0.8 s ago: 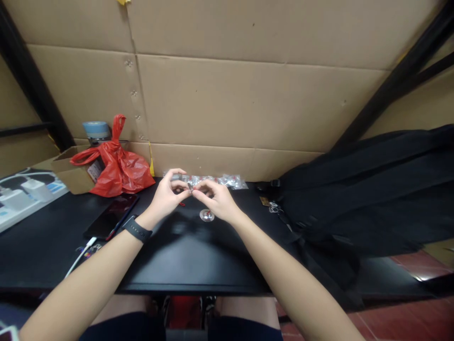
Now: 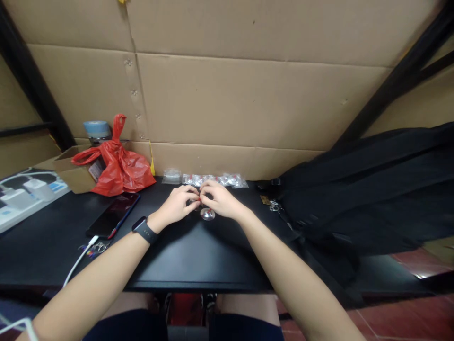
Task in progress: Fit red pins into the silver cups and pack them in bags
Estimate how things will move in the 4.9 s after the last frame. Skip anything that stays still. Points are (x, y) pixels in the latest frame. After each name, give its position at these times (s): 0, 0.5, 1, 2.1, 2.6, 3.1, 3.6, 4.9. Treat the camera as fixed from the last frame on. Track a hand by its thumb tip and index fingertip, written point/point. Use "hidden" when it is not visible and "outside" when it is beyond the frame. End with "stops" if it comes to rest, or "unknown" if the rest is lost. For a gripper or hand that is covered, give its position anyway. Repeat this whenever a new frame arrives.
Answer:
silver cup with red pin: (208, 214) (203, 200) (196, 194) (207, 186) (220, 183) (220, 204) (217, 203) (200, 196)
silver cup: (198, 197) (195, 197) (193, 195) (204, 187) (216, 183) (220, 203) (216, 203) (200, 196)
red pin: (199, 198) (192, 196) (191, 195) (200, 189) hidden hidden hidden hidden
small clear plastic bag: (172, 176) (172, 176) (172, 176) (173, 181) (193, 188) (204, 197) (203, 198) (199, 195)
left hand: (200, 203)/(202, 205) (193, 195)/(194, 198) (192, 194)/(193, 197) (166, 187)/(171, 182) (192, 197)/(191, 199) (206, 222)/(209, 208) (203, 222)/(210, 213) (191, 205)/(198, 199)
right hand: (201, 198)/(202, 202) (204, 200)/(204, 202) (195, 191)/(198, 192) (202, 192)/(204, 183) (213, 190)/(210, 180) (218, 215)/(213, 204) (214, 216)/(217, 208) (213, 204)/(204, 197)

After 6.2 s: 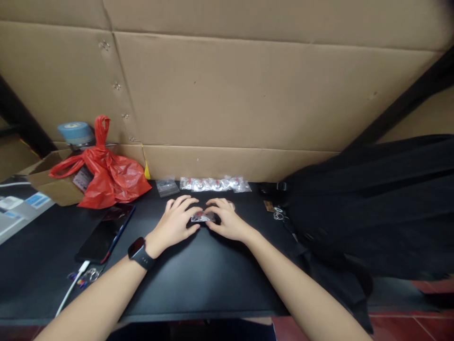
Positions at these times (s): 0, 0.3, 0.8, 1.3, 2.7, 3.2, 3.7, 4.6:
silver cup with red pin: (201, 217) (204, 216) (205, 211) (207, 210) (211, 195) stops
silver cup: (201, 216) (204, 216) (205, 211) (207, 210) (211, 194) stops
small clear plastic bag: (201, 217) (204, 216) (204, 213) (207, 211) (211, 195) stops
red pin: hidden hidden hidden hidden (184, 214) (183, 214) (190, 214) (196, 217)
left hand: (198, 224)/(203, 212) (198, 217)/(199, 218) (194, 212)/(195, 216) (193, 212)/(194, 213) (178, 207)/(183, 205) (176, 214)/(175, 216) (191, 215)/(191, 215) (196, 217)/(197, 219)
right hand: (207, 223)/(204, 216) (206, 223)/(205, 219) (209, 215)/(210, 218) (213, 211)/(213, 213) (236, 223)/(231, 212) (238, 228)/(231, 214) (231, 226)/(222, 215) (231, 230)/(219, 219)

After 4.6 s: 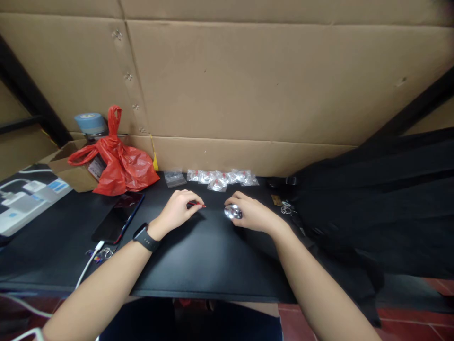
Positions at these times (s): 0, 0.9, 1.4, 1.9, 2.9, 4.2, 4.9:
silver cup: (233, 211) (208, 203) (210, 203) (209, 203) (211, 202) (209, 205) (212, 208)
left hand: (203, 206)/(204, 207) (208, 202)/(209, 207) (213, 203)/(213, 208) (212, 205)/(212, 207) (208, 207)/(211, 204) (214, 206)/(200, 198) (215, 207)/(201, 200)
right hand: (236, 220)/(225, 209) (209, 215)/(208, 196) (211, 215)/(211, 197) (209, 216)/(210, 198) (210, 216)/(215, 196) (208, 219)/(212, 205) (218, 207)/(213, 208)

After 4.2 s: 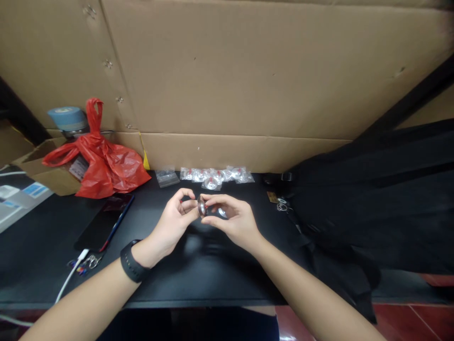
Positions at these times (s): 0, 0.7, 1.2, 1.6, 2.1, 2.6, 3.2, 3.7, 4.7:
silver cup: (201, 207) (204, 211) (202, 209) (201, 208) (204, 225) (201, 225) stops
silver cup: (223, 211) (223, 211) (224, 211) (224, 211) (225, 210) (224, 212) (216, 202) (202, 203) (193, 207)
red pin: (199, 207) (201, 207) (204, 208) (207, 206) (203, 221) stops
red pin: hidden hidden hidden hidden hidden (187, 205) (198, 204) (199, 204) (194, 204)
left hand: (207, 209)/(192, 200) (208, 210)/(193, 202) (199, 201)/(202, 193) (203, 213)/(207, 203) (205, 222)/(205, 224) (184, 204)/(184, 207) (198, 204)/(199, 205) (202, 205)/(204, 208) (196, 204)/(199, 205)
right hand: (201, 223)/(205, 207) (211, 210)/(206, 211) (210, 207)/(208, 213) (212, 204)/(212, 210) (220, 210)/(218, 200) (226, 220)/(220, 208) (216, 212)/(209, 196) (201, 218)/(203, 197) (203, 225)/(199, 215)

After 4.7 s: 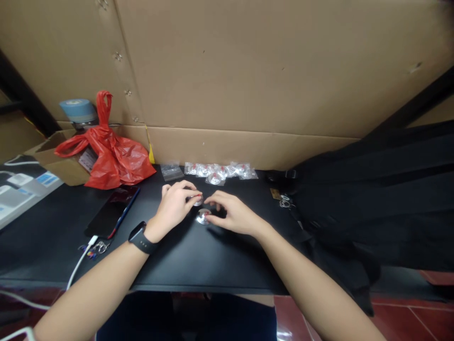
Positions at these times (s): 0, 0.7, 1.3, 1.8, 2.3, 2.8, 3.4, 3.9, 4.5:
silver cup: (203, 217) (208, 199) (211, 199) (217, 196) (226, 205) (215, 205) (210, 197) (206, 195) (204, 197)
silver cup: (198, 200) (206, 199) (209, 199) (215, 196) (225, 203) (215, 204) (210, 196) (206, 194) (204, 197)
red pin: (206, 215) (212, 196) (216, 200) (221, 197) hidden hidden hidden hidden hidden
red pin: (199, 197) (203, 197) (205, 200) (213, 196) hidden hidden hidden hidden hidden
small clear plastic bag: (172, 171) (172, 171) (172, 171) (180, 180) (208, 197) (206, 199) (208, 202) (206, 202) (205, 197)
left hand: (200, 197)/(203, 198) (204, 196)/(204, 198) (191, 188)/(190, 180) (183, 193)/(183, 188) (211, 224)/(214, 211) (208, 229)/(217, 218) (206, 231)/(217, 219) (195, 216)/(203, 208) (195, 201)/(195, 204)
right hand: (207, 217)/(203, 208) (210, 198)/(211, 198) (207, 206)/(203, 193) (214, 204)/(212, 192) (220, 215)/(218, 203) (220, 211)/(214, 202) (210, 201)/(210, 193) (212, 208)/(210, 205) (215, 201)/(215, 203)

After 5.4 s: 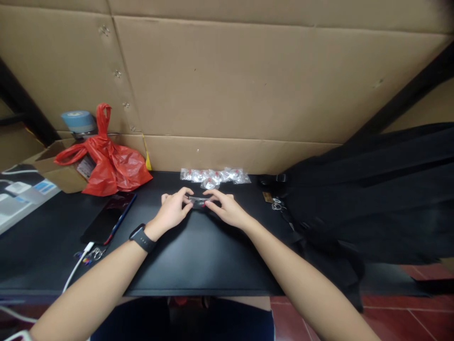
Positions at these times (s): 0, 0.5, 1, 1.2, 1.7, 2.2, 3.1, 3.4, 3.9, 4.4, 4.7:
silver cup with red pin: (211, 182) (211, 182) (211, 182) (211, 182) (211, 182) (211, 182) (200, 196) (207, 211) (197, 205) stops
silver cup: (211, 182) (211, 182) (211, 182) (211, 182) (211, 182) (211, 182) (200, 196) (204, 208) (195, 204) stops
small clear plastic bag: (211, 183) (211, 183) (211, 183) (211, 183) (211, 183) (211, 183) (201, 195) (207, 203) (215, 188) (212, 197) (179, 170)
silver cup: (199, 203) (203, 203) (228, 186) (227, 185) (227, 186) (227, 186) (227, 186) hidden hidden hidden (228, 183)
silver cup: (199, 203) (203, 203) (228, 186) (227, 185) (227, 186) (227, 186) (227, 186) hidden hidden hidden (228, 183)
small clear plastic bag: (199, 203) (202, 204) (228, 186) (228, 185) (227, 187) (227, 187) (227, 187) hidden hidden hidden (227, 184)
left hand: (190, 204)/(193, 197) (194, 207)/(195, 196) (193, 209)/(196, 201) (193, 209)/(194, 203) (185, 207)/(182, 193) (185, 206)/(182, 193) (194, 198)/(193, 187) (201, 211)/(202, 195) (198, 206)/(203, 183) (205, 203)/(211, 202) (182, 183)/(186, 182)
right hand: (206, 204)/(203, 196) (210, 206)/(209, 193) (237, 187)/(238, 182) (235, 186)/(237, 182) (233, 208)/(232, 199) (241, 228)/(239, 214) (204, 200)/(203, 196) (206, 192)/(209, 193) (222, 175)/(225, 177) (212, 183)/(215, 182) (223, 181)/(222, 179)

